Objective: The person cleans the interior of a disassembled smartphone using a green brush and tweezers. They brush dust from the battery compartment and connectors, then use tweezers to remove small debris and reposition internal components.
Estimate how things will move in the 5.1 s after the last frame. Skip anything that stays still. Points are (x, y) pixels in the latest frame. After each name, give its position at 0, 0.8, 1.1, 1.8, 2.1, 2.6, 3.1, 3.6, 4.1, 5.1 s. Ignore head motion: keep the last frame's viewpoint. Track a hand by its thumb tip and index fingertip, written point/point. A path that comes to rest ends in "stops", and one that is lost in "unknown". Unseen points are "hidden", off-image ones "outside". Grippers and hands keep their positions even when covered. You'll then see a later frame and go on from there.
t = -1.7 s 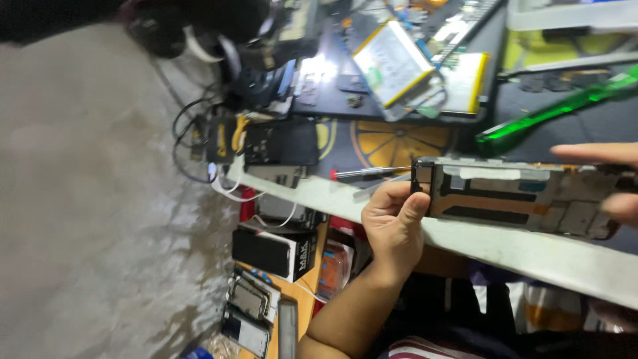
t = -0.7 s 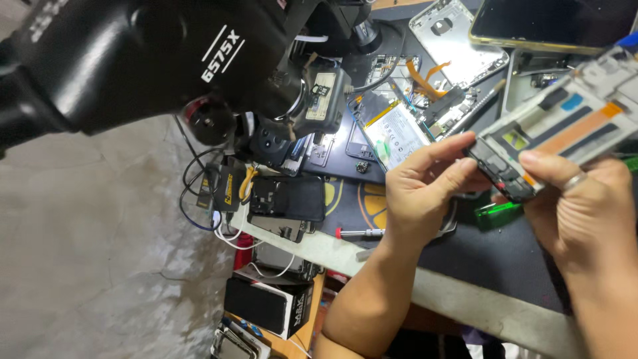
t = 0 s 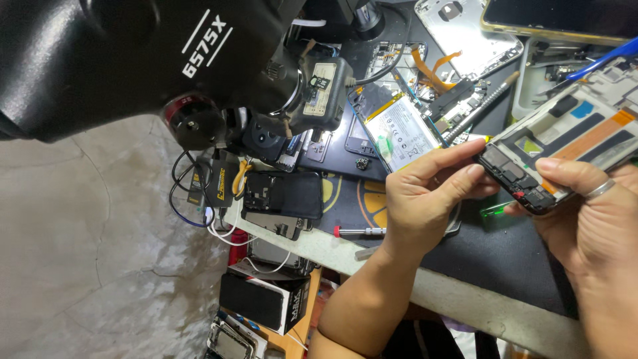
disassembled smartphone frame: (570, 135) (575, 120) (572, 129) (591, 127) (544, 132) (550, 136) (546, 219) (543, 298) (536, 299) (547, 291)
silver metal tweezers: (367, 252) (367, 252) (367, 252) (367, 252) (367, 252) (367, 252) (367, 252) (367, 252) (367, 252) (453, 234)
left hand: (475, 171)/(481, 148) (473, 183)/(468, 157) (478, 189)/(456, 166) (482, 192)/(452, 130) (463, 179)/(426, 137) (458, 181)/(413, 134) (429, 217)/(433, 191) (468, 255)/(475, 238) (457, 253)/(453, 246) (407, 254)/(424, 239)
right hand: (553, 161)/(541, 142) (522, 179)/(534, 134) (510, 185)/(535, 144) (532, 184)/(574, 117) (553, 158)/(531, 138) (520, 203)/(527, 133) (522, 313)/(539, 264) (492, 337)/(482, 300) (481, 307)/(465, 287) (483, 303)/(464, 279)

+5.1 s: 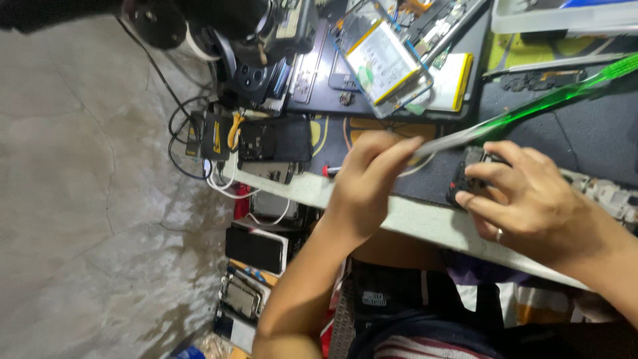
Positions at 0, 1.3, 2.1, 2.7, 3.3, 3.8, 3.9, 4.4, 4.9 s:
disassembled smartphone frame: (548, 194) (521, 193) (517, 194) (518, 194) (516, 194) (516, 196) (518, 196) (519, 198) (520, 201)
red-capped precision screwdriver: (333, 171) hidden (352, 139) (359, 143) (357, 144) (356, 139) (357, 142) (381, 148) (371, 154)
silver metal tweezers: (449, 141) (549, 49) stops
left hand: (401, 163)/(415, 140) (363, 186)/(366, 167) (379, 144)/(319, 121) (385, 148)/(323, 127) (378, 145)/(320, 131) (380, 141)/(321, 124) (381, 146)/(323, 129) (399, 150)/(362, 130) (394, 158)/(329, 133)
right hand: (483, 217)/(464, 193) (470, 214)/(449, 188) (450, 209)/(451, 195) (450, 209)/(449, 196) (451, 210)/(452, 197) (453, 212)/(451, 199) (454, 212)/(452, 199) (453, 211)/(453, 198) (452, 202)/(457, 189)

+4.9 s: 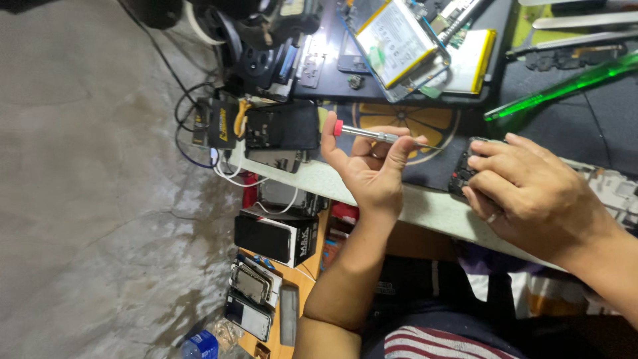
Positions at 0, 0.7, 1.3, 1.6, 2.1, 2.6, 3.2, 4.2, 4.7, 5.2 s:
disassembled smartphone frame: (548, 187) (556, 181) (557, 182) (558, 182) (558, 183) (558, 183) (558, 185) (569, 189) stops
red-capped precision screwdriver: (384, 137) (414, 128) (417, 129) (417, 130) (417, 131) (416, 131) (417, 132) (472, 131) (474, 129) (471, 137)
left hand: (409, 141)/(338, 114) (432, 132)/(379, 112) (434, 131)/(383, 110) (433, 132)/(382, 111) (430, 132)/(379, 111) (431, 131)/(381, 112) (434, 135)/(382, 114) (489, 133)/(500, 126) (493, 124)/(489, 100) (490, 124)/(486, 105)
right hand: (471, 188)/(477, 174) (471, 189)/(473, 172) (472, 192)/(474, 174) (474, 191)/(474, 173) (475, 191)/(475, 173) (473, 193)/(475, 175) (473, 195)/(476, 173) (482, 198)/(481, 184) (483, 201)/(483, 186) (482, 196)/(480, 181)

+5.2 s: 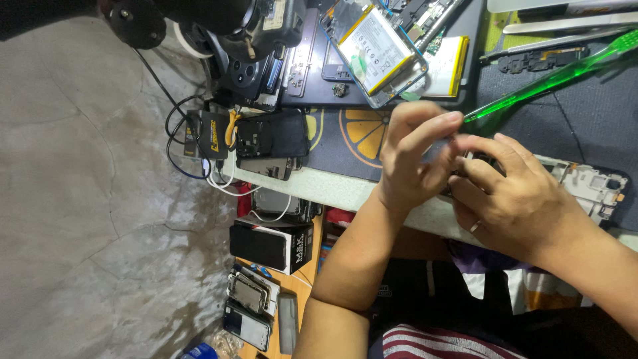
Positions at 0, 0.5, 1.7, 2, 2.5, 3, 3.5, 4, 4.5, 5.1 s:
red-capped precision screwdriver: (439, 143) hidden hidden hidden (355, 137) (370, 130) (375, 125) (398, 124) (410, 133) (411, 133)
left hand: (457, 130)/(447, 113) (453, 133)/(451, 113) (459, 132)/(461, 119) (462, 135)/(461, 124) (364, 139)/(321, 126) (381, 132)/(347, 118) (387, 127)/(336, 105) (394, 116)/(354, 94) (405, 129)/(372, 102) (410, 132)/(374, 103)
right hand: (459, 197)/(456, 183) (459, 198)/(458, 181) (464, 201)/(461, 183) (465, 202)/(460, 184) (458, 198)/(455, 178) (454, 194)/(453, 176) (456, 196)/(451, 174) (459, 192)/(470, 165) (466, 177)/(473, 154) (468, 174)/(473, 155)

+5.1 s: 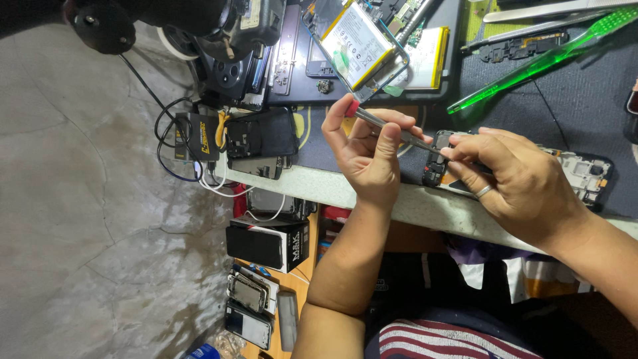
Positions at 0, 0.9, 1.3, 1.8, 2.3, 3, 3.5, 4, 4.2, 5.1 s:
red-capped precision screwdriver: (393, 129) (391, 133) (396, 134) (396, 135) (394, 142) (411, 131) (418, 131) (441, 125) hidden hidden
left hand: (391, 128)/(355, 100) (392, 131)/(350, 104) (400, 135)/(355, 107) (401, 136)/(355, 109) (395, 147)/(344, 123) (429, 133)/(389, 123) (434, 131)/(396, 121) (455, 123)/(444, 102) (454, 127)/(444, 106) (452, 123)/(450, 108)
right hand: (451, 168)/(455, 149) (452, 168)/(461, 149) (459, 162)/(470, 150) (456, 164)/(470, 154) (454, 167)/(471, 149) (433, 209)/(441, 172) (432, 210)/(442, 177) (432, 209)/(439, 169) (432, 211)/(439, 174) (433, 209)/(443, 175)

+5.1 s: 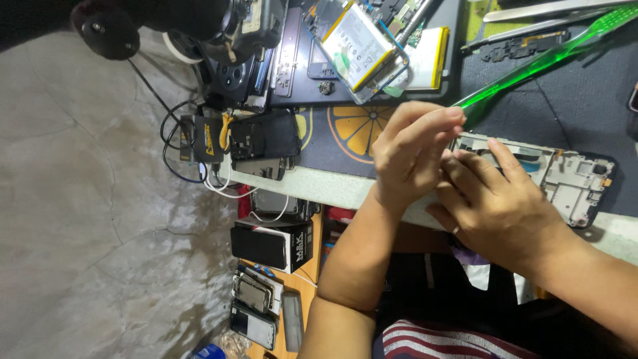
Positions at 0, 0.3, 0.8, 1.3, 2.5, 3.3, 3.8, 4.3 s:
red-capped precision screwdriver: hidden hidden (443, 125) hidden (337, 123) (347, 129) (389, 136) (388, 140)
left hand: (452, 122)/(449, 107) (455, 126)/(450, 109) (451, 125)/(447, 105) (454, 127)/(450, 109) (345, 124)/(306, 111) (350, 128)/(307, 110) (383, 131)/(346, 108) (386, 138)/(342, 114)
right hand: (434, 208)/(444, 174) (435, 210)/(443, 177) (435, 208)/(443, 176) (438, 206)/(442, 173) (431, 205)/(437, 173) (433, 205)/(441, 170) (446, 176)/(451, 158) (446, 172)/(451, 159)

